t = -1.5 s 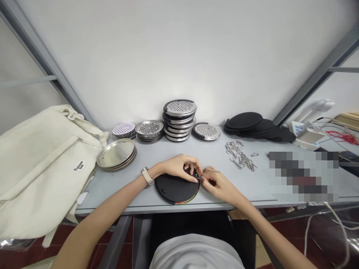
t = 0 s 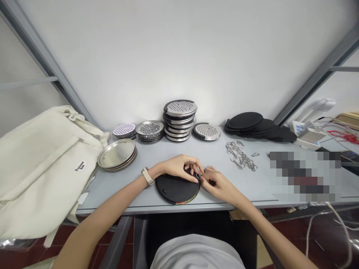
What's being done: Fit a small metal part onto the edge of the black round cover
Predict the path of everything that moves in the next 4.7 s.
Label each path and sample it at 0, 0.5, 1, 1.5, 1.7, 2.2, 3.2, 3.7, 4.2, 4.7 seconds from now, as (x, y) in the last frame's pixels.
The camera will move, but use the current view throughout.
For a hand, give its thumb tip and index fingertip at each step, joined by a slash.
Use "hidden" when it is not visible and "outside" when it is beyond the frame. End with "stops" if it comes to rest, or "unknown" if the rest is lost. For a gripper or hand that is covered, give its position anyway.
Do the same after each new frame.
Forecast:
left hand: (197, 183)/(203, 173) (197, 183)/(204, 173) (198, 184)/(205, 174) (197, 184)/(205, 174) (198, 184)/(205, 175) (198, 184)/(204, 175) (198, 183)/(203, 174) (198, 183)/(203, 175) (199, 182)/(201, 180) (199, 183)/(200, 177)
right hand: (200, 178)/(212, 188) (200, 179)/(211, 188) (201, 180)/(213, 188) (201, 179)/(212, 187) (201, 179)/(212, 188) (201, 179)/(212, 188) (286, 178)/(281, 172) (301, 189)/(307, 184) (298, 184)/(312, 180) (296, 178)/(314, 176)

